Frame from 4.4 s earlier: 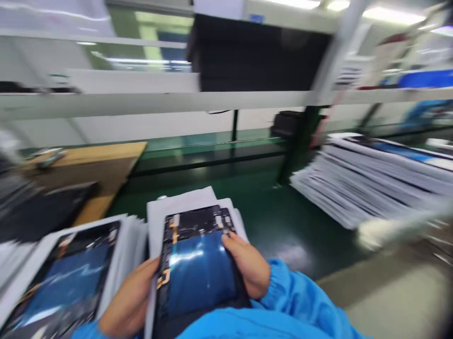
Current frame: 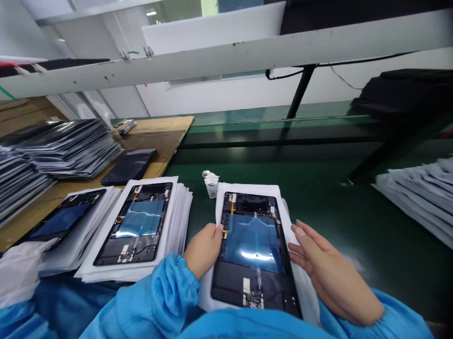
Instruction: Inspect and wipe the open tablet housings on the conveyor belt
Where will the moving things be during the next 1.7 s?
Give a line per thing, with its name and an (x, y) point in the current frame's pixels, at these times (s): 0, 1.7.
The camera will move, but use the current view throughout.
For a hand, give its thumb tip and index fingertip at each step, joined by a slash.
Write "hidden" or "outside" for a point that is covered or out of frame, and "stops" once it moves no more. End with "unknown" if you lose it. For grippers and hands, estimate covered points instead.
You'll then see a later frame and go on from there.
black tablet housing: (253, 252) (161, 237)
white foam sheet: (251, 190) (235, 236)
left hand: (220, 226)/(217, 239) (91, 180)/(89, 184)
right hand: (298, 228)/(294, 224) (254, 246)/(256, 240)

